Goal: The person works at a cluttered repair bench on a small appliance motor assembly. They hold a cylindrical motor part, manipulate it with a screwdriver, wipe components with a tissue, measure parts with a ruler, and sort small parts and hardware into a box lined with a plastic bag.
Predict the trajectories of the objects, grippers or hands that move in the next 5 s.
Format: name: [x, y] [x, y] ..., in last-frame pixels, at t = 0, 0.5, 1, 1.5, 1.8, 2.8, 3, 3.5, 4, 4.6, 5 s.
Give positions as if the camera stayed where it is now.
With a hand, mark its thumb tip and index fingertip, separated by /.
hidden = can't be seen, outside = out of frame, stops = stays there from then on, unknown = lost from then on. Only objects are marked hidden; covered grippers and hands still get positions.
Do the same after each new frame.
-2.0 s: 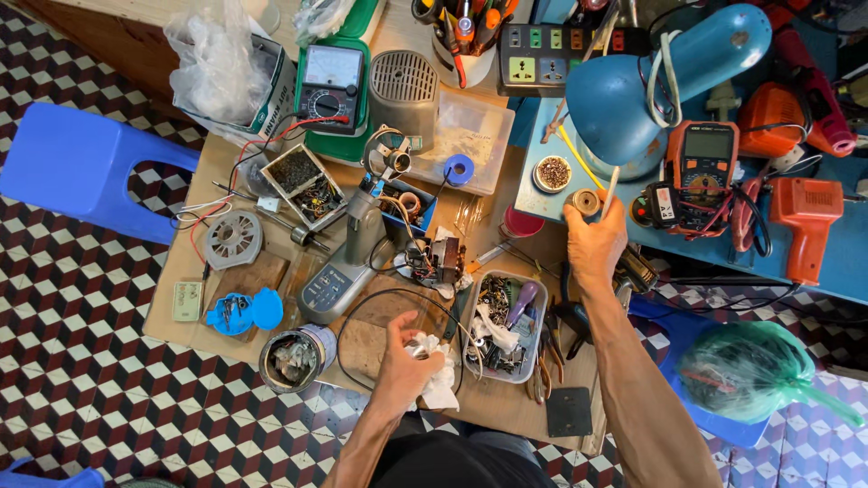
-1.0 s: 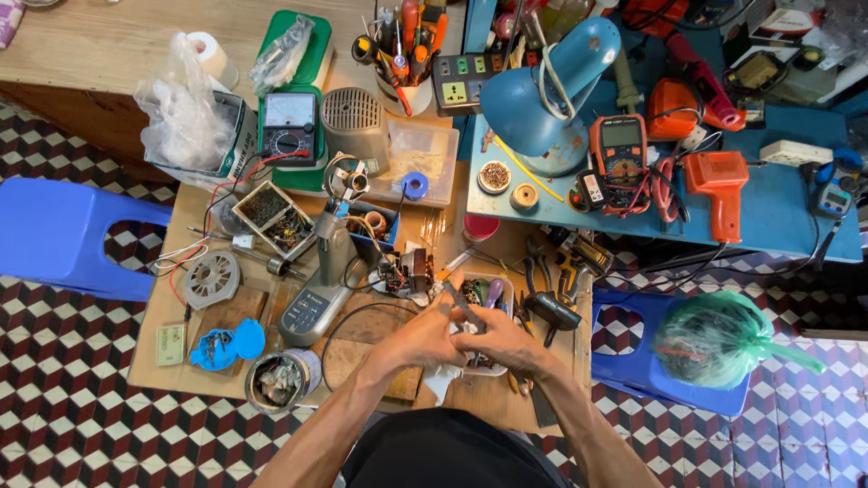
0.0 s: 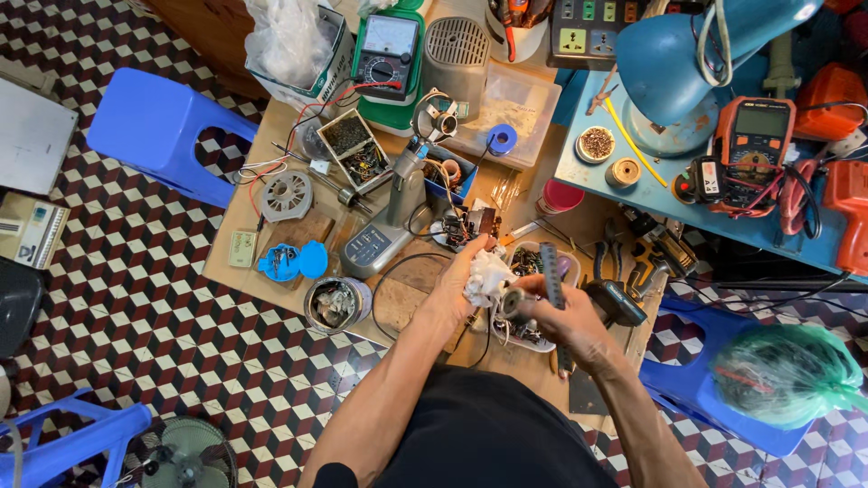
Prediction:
steel ruler: [556, 301] [481, 315] [590, 441] [580, 457] [582, 421] [602, 264] [609, 243] [609, 216] [620, 225] [621, 226] [612, 223]
crumpled white tissue: [487, 278] [447, 302] [529, 279] [546, 291] [539, 293] [542, 277] stops
silver cylindrical motor rotor: [514, 305] [447, 321] [565, 414] [559, 427] [557, 397] [540, 240] [554, 227] [581, 212] [580, 214] [584, 221] [582, 223]
left hand: [483, 235]/[494, 241] [450, 269]/[478, 299] [549, 280]/[537, 271] [526, 341]/[541, 299] [517, 306]/[533, 299] [533, 227]/[544, 225] [543, 217]/[558, 216] [573, 210]/[578, 204] [573, 211]/[581, 201] [575, 219]/[586, 215] [572, 221]/[584, 216]
right hand: [525, 304]/[517, 292] [455, 310]/[453, 312] [583, 407]/[572, 397] [579, 428]/[566, 415] [574, 395]/[562, 382] [599, 252]/[582, 247] [610, 235]/[599, 237] [609, 214]/[602, 206] [614, 212]/[613, 203] [640, 232]/[645, 225] [630, 231]/[630, 222]

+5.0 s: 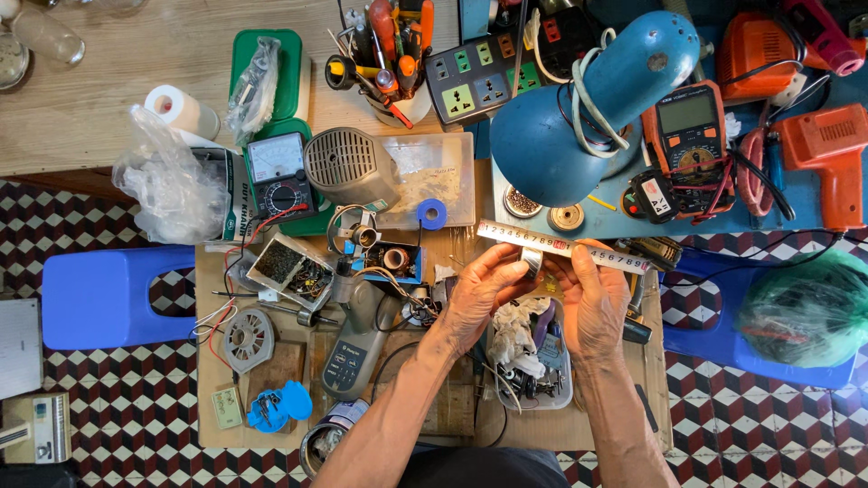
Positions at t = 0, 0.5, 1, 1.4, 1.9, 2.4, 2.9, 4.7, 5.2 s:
steel ruler: [562, 247] [565, 250] [571, 249] [572, 251] [570, 250] [567, 254] [610, 283] hidden hidden
silver cylindrical motor rotor: [530, 260] [531, 262] [529, 261] [529, 262] [527, 262] [526, 264] [510, 288] [173, 145] [222, 158]
left hand: [518, 266]/[530, 249] [519, 266]/[533, 251] [517, 266]/[532, 252] [517, 265]/[530, 253] [514, 266]/[529, 253] [513, 268]/[528, 254] [499, 292]/[506, 275] [163, 145]/[166, 138] [229, 149]/[212, 139]
right hand: [581, 252]/[579, 238] [588, 256]/[582, 243] [593, 255]/[588, 241] [594, 256]/[590, 241] [591, 256]/[588, 243] [588, 258]/[581, 246] [637, 280]/[629, 275] unknown

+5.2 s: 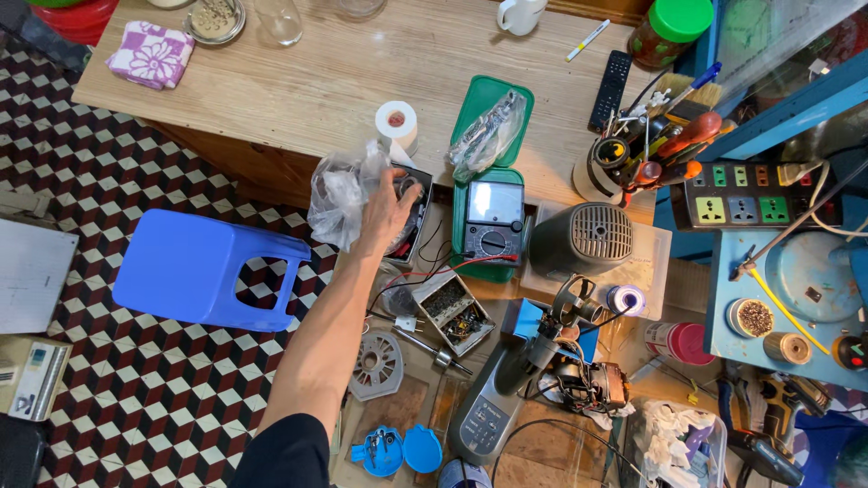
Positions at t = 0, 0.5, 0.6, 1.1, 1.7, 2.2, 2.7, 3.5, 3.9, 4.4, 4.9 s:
steel ruler: hidden hidden outside [831, 423] [802, 402] outside [792, 412] [764, 407] [757, 405] [751, 403] [748, 401]
brass-toned cylindrical motor rotor: [787, 348] [787, 348] [787, 348] [787, 348] [771, 395] [768, 422] [754, 415] [750, 417] [749, 417] [744, 417] [739, 414]
left hand: [420, 182]/[401, 167] [426, 190]/[408, 179] [439, 188]/[424, 185] [492, 357]/[476, 329] [727, 403]/[710, 382] [766, 434]/[741, 385] [736, 418]/[720, 383] [736, 425]/[714, 386] [733, 424]/[712, 387] [728, 423]/[709, 387] [724, 420]/[703, 385]

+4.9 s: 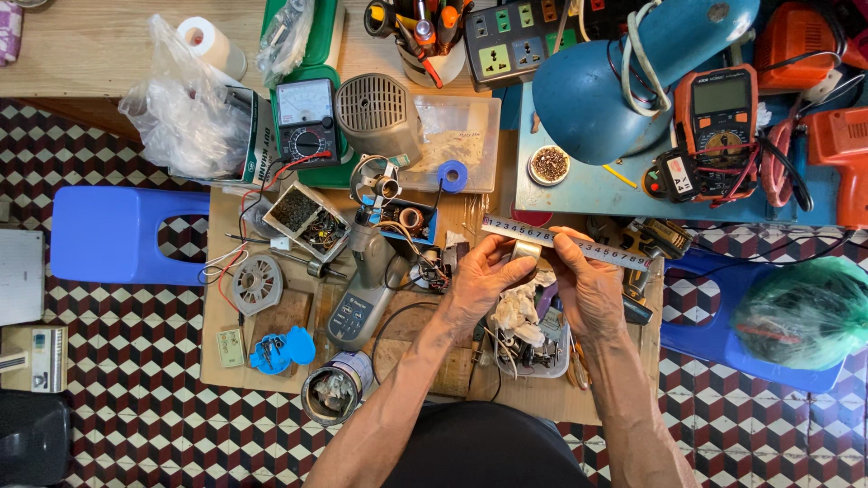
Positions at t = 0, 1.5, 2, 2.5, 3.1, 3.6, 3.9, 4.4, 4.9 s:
steel ruler: [566, 244] [566, 246] [642, 297] [572, 293] [533, 310] [527, 308] [521, 299] [522, 306] [522, 314]
brass-toned cylindrical motor rotor: [526, 252] [525, 254] [502, 257] [498, 265] [399, 346] [401, 356] [393, 361] [365, 351] [295, 314]
left hand: [527, 263]/[527, 238] [524, 262]/[526, 238] [476, 248]/[508, 248] [472, 259]/[498, 255] [411, 339]/[407, 326] [394, 346]/[401, 330] [389, 361]/[392, 343] [359, 351]/[371, 342] [285, 292]/[301, 291]
right hand: [564, 242]/[557, 231] [567, 242]/[559, 233] [634, 274]/[615, 271] [552, 296]/[546, 291] [529, 321]/[544, 301] [532, 321]/[546, 301] [505, 308]/[511, 289] [453, 238]/[455, 224] [432, 335]/[438, 323]

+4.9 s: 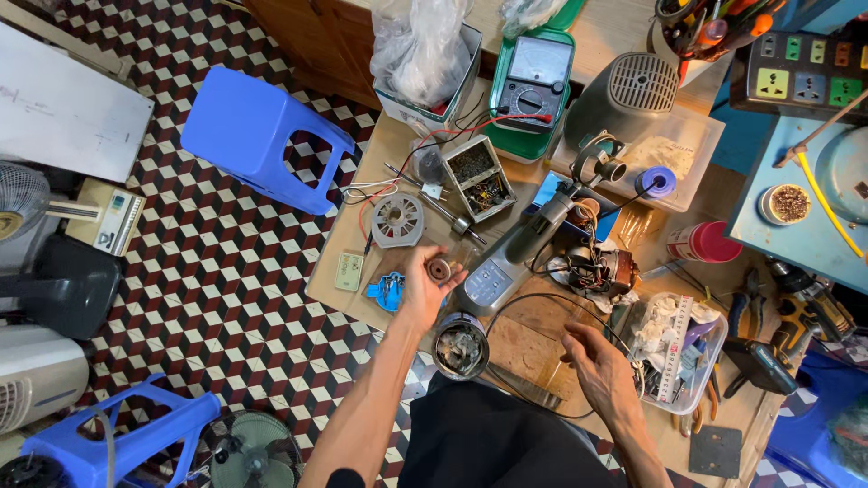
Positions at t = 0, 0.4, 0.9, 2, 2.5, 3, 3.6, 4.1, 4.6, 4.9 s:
brass-toned cylindrical motor rotor: [439, 270] [460, 247] hidden [552, 297] [569, 314] [565, 310] [583, 317] [613, 328] [629, 324] [608, 277]
motor rotor with long steel shaft: [461, 225] [461, 225] [465, 236] [703, 402] [678, 406] [668, 403] [641, 372] [644, 363] [677, 387] [733, 449]
left hand: [437, 246]/[445, 250] [462, 210]/[465, 231] [452, 219]/[454, 233] [539, 254]/[568, 291] [568, 270]/[577, 301] [565, 271]/[575, 294] [603, 290]/[569, 261] [611, 325]/[599, 283] [632, 338]/[619, 295] [607, 286]/[599, 255]
right hand: [569, 338]/[569, 328] [605, 413]/[606, 403] [611, 426]/[610, 417] [682, 413]/[689, 370] [653, 417]/[664, 374] [639, 414]/[658, 373] [616, 385]/[637, 351] [646, 358]/[625, 342] [685, 385]/[658, 374] [749, 448]/[718, 431]

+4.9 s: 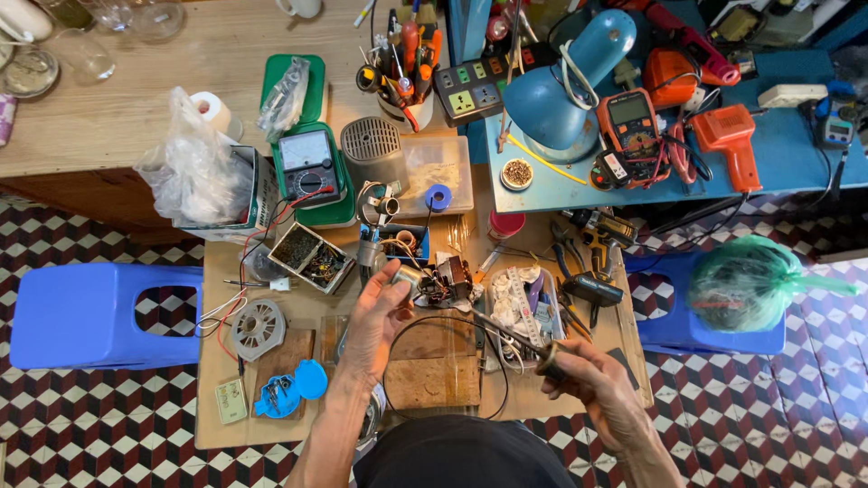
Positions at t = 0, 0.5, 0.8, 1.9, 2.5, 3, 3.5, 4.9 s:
brass-toned cylindrical motor rotor: [407, 281] [431, 298] [461, 287] [470, 294] [495, 312] [453, 302] stops
motor rotor with long steel shaft: [555, 361] [545, 326] [523, 317] [505, 298] stops
left hand: [400, 288]/[399, 267] [447, 313]/[422, 276] [476, 300]/[447, 258] [481, 307]/[455, 263] [504, 327]/[489, 280] [434, 292]/[451, 297] stops
right hand: [564, 353]/[552, 353] [536, 332]/[551, 316] [512, 320]/[532, 305] [499, 297]/[493, 289] [501, 307]/[504, 290] [494, 304]/[487, 291] [483, 310]/[478, 297] [470, 311]/[464, 291]

